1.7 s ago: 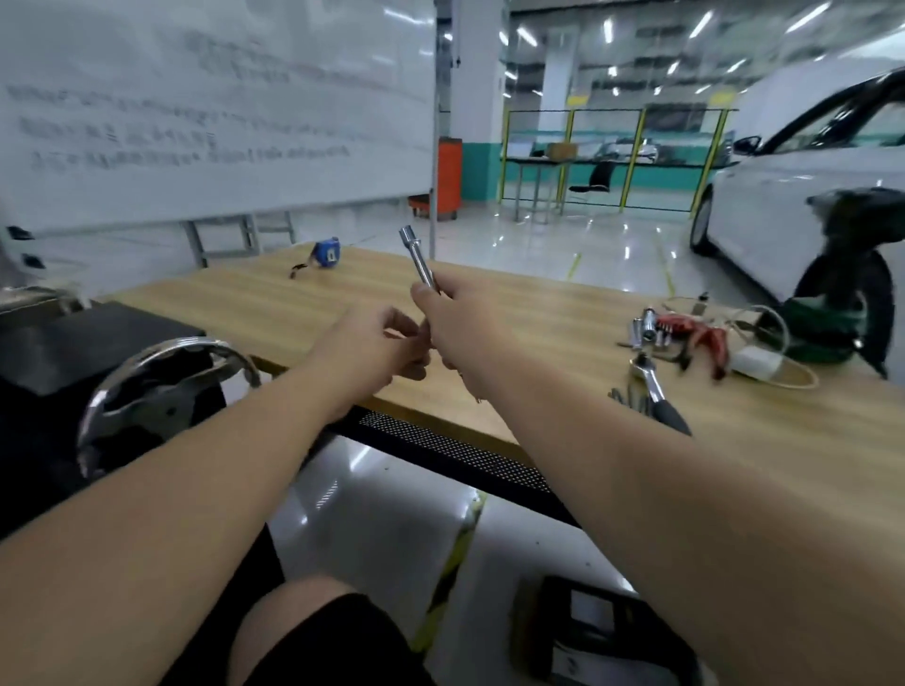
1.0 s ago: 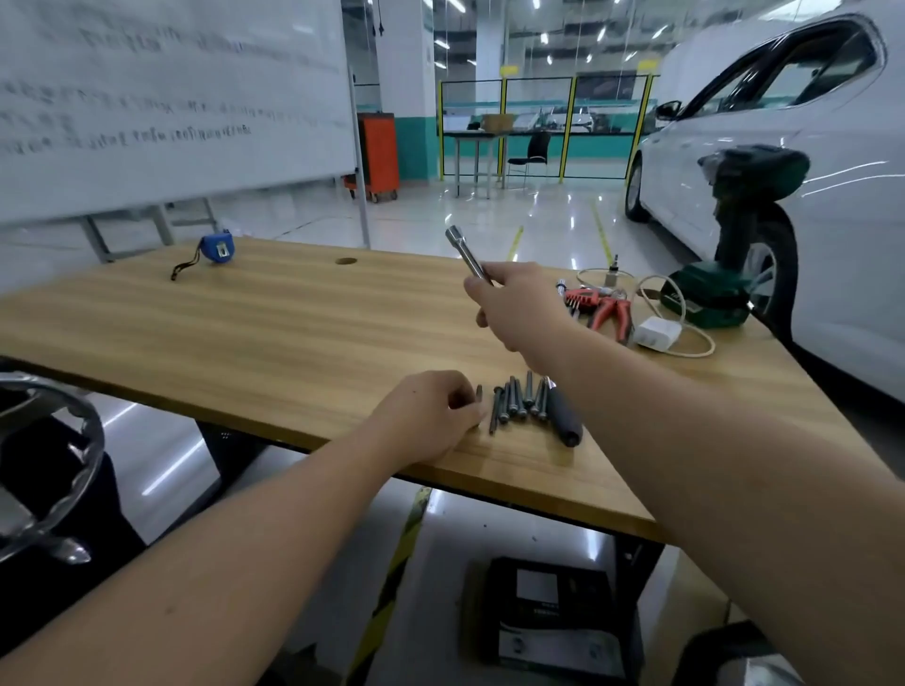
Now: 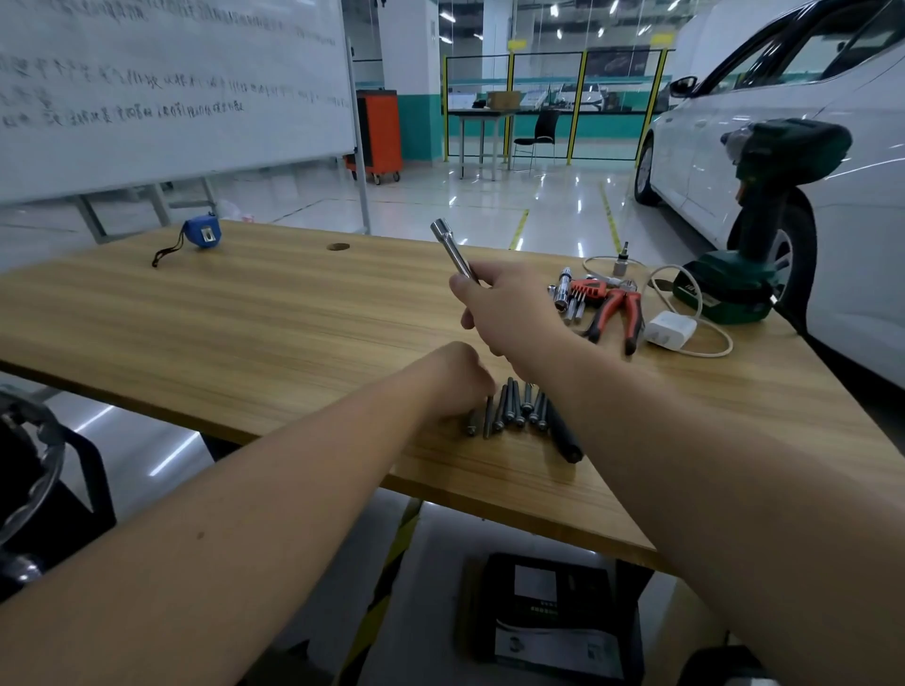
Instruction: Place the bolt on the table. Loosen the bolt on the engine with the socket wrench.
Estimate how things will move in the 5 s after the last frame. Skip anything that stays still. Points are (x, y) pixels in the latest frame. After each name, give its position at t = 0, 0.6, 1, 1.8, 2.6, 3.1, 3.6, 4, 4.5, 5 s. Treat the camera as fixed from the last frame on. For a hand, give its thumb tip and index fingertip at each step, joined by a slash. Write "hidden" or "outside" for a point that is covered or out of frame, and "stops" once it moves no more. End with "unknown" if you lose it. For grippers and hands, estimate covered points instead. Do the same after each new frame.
chrome socket wrench extension with bit: (471, 280) (474, 268) (472, 274) (473, 280) outside outside outside outside hidden hidden
steel bolt: (488, 416) (415, 359) (466, 422) (482, 412) hidden hidden hidden hidden hidden hidden
left hand: (485, 377)/(474, 386) (430, 333)/(438, 310) (449, 444)/(475, 405) (477, 426)/(486, 398) (78, 422)/(93, 429) outside outside/(7, 468) outside unknown
right hand: (461, 272)/(457, 287) (460, 257)/(449, 273) (457, 262)/(449, 278) (459, 270)/(450, 286) outside outside outside outside unknown

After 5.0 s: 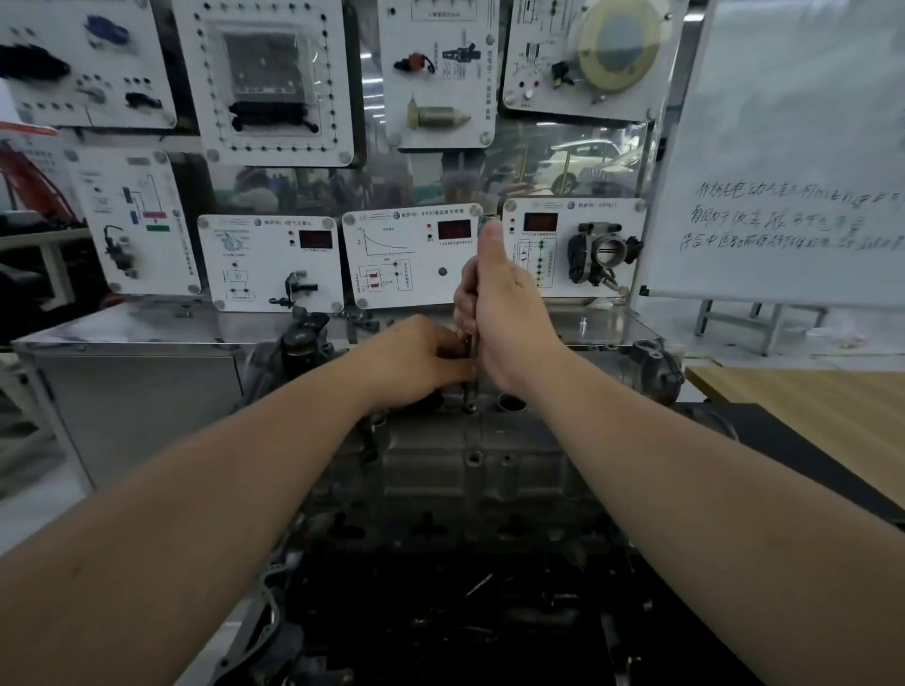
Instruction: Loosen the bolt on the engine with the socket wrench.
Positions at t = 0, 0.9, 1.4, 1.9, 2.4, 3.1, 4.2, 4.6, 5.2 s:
left hand: (482, 363)/(456, 384) (484, 368)/(477, 375) (482, 364)/(479, 371) (487, 368)/(473, 382) (486, 367)/(470, 378) (488, 356)/(494, 370) unknown
right hand: (484, 217)/(469, 289) (453, 287)/(455, 317) (458, 294)/(469, 317) (466, 170)/(453, 233) (450, 187)/(468, 230) (468, 221)/(475, 256) (462, 200)/(438, 240) (453, 202)/(473, 236) (451, 208)/(454, 252)

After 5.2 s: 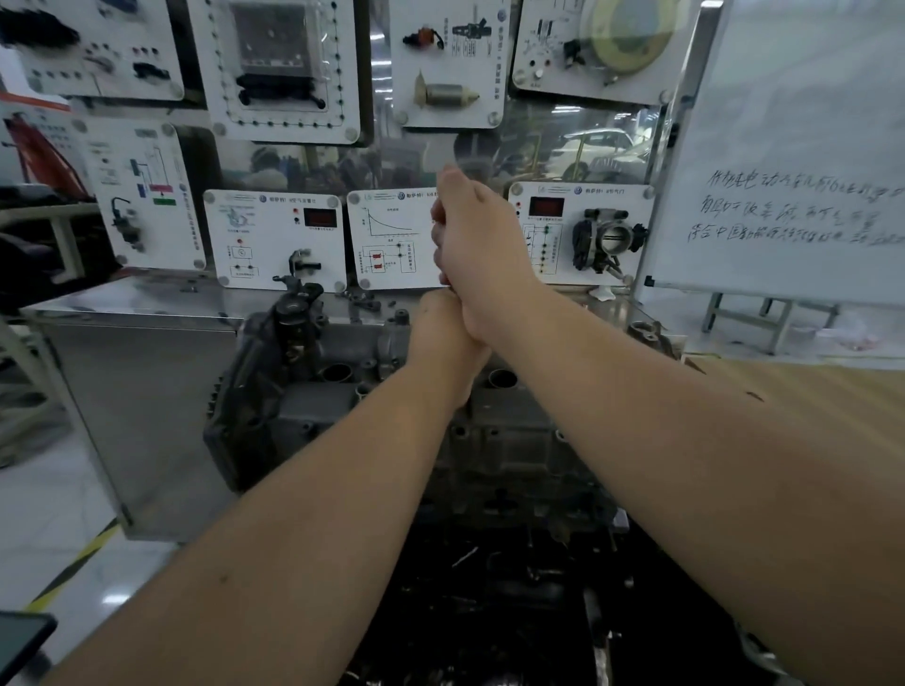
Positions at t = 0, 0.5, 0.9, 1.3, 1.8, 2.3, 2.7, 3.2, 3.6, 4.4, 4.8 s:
left hand: (472, 315)/(490, 316) (474, 334)/(460, 348) (481, 334)/(481, 340) (484, 338)/(480, 328) (478, 339)/(475, 335) (476, 340)/(481, 334) (483, 335)/(483, 330) (482, 338)/(483, 331) (480, 334)/(482, 330) (479, 334)/(484, 337) (481, 337)/(475, 344)
right hand: (445, 178)/(447, 222) (447, 179)/(451, 222) (462, 218)/(447, 250) (439, 245)/(460, 244) (439, 247)/(449, 262) (440, 248)/(451, 260) (451, 254)/(460, 236) (448, 265)/(459, 237) (456, 264)/(461, 229) (453, 265)/(462, 285) (442, 269)/(453, 260)

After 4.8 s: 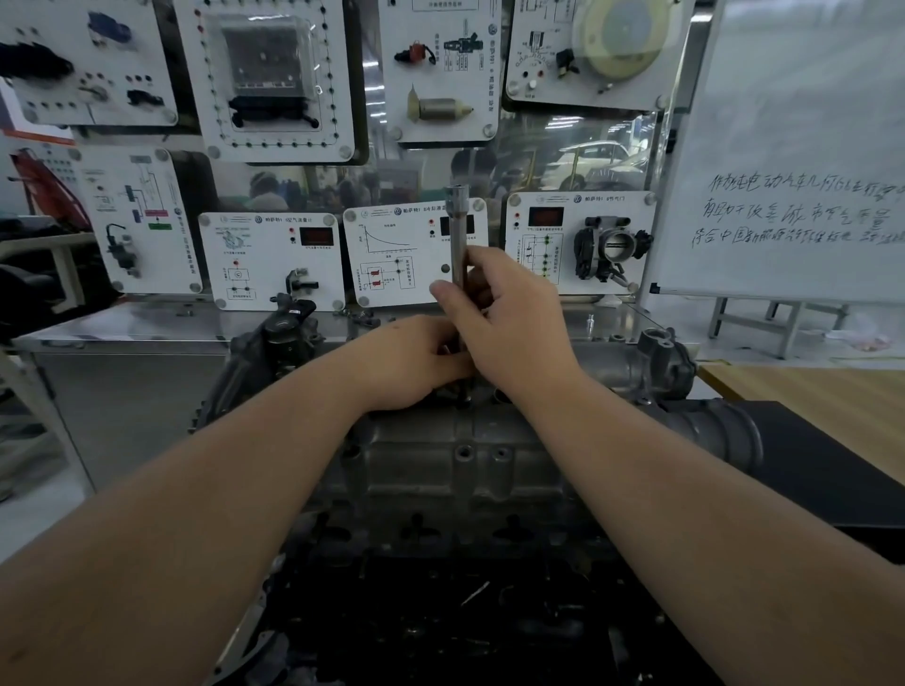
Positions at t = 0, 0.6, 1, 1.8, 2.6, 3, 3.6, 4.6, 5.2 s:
left hand: (484, 353)/(478, 360) (487, 351)/(488, 358) (488, 358)/(487, 364) (485, 348)/(484, 364) (481, 349)/(486, 359) (489, 347)/(496, 363) (481, 352)/(487, 362) stops
right hand: (438, 280)/(450, 271) (449, 278)/(449, 254) (438, 280)/(448, 264) (449, 279)/(449, 275) (446, 277)/(452, 232) (460, 278)/(457, 279) (452, 271)/(453, 229) (452, 270)/(444, 272) (446, 275)/(446, 266)

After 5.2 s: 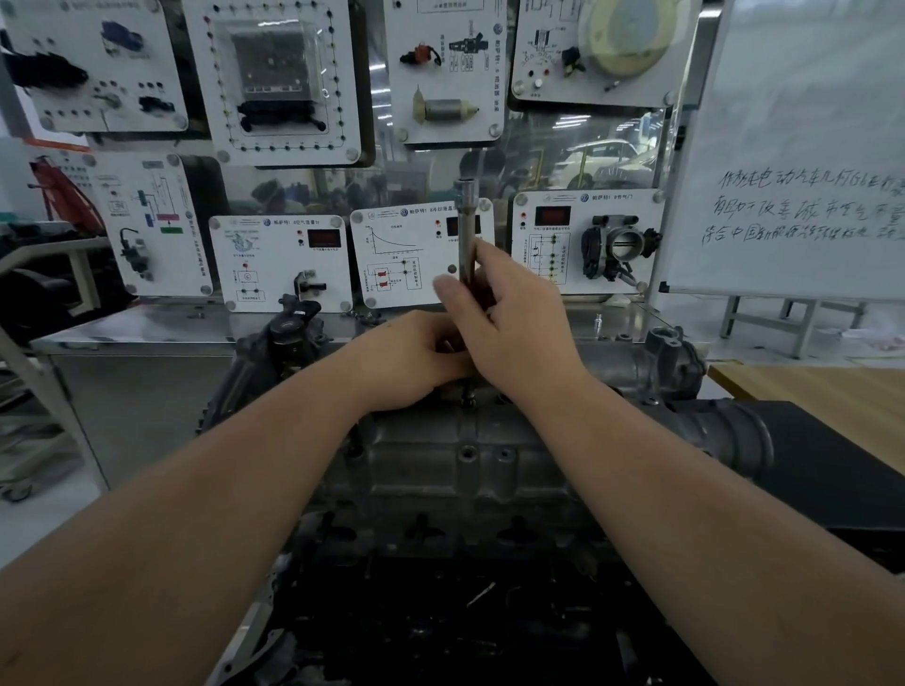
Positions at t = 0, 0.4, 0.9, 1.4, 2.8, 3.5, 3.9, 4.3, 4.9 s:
right hand: (449, 275)/(449, 266) (463, 272)/(458, 283) (465, 272)/(468, 227) (453, 277)/(459, 234) (461, 270)/(470, 212) (461, 268)/(477, 226) (450, 272)/(459, 252) (463, 272)/(468, 222) (446, 275)/(449, 290)

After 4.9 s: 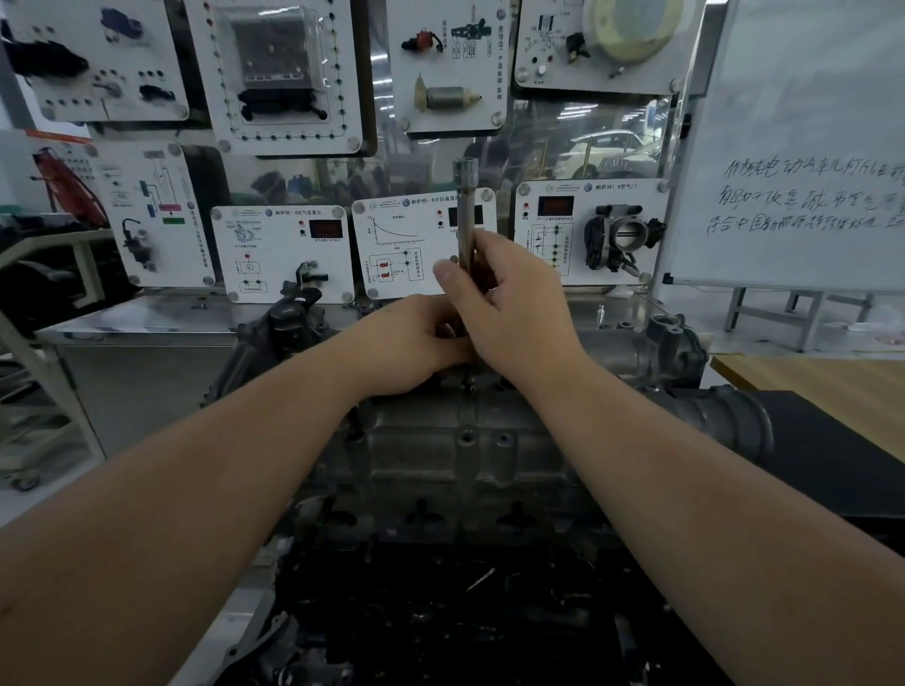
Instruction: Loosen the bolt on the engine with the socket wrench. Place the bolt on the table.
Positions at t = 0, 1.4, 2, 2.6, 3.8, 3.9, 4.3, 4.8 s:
chrome socket wrench extension with bit: (467, 260) (476, 261) (470, 249) (485, 255) hidden hidden hidden hidden
left hand: (490, 340)/(491, 339) (486, 345)/(492, 345) (478, 381)/(467, 382) (476, 370)/(461, 382) unknown
right hand: (446, 260)/(449, 276) (462, 257)/(452, 251) (457, 261)/(460, 277) (471, 247)/(475, 278) unknown

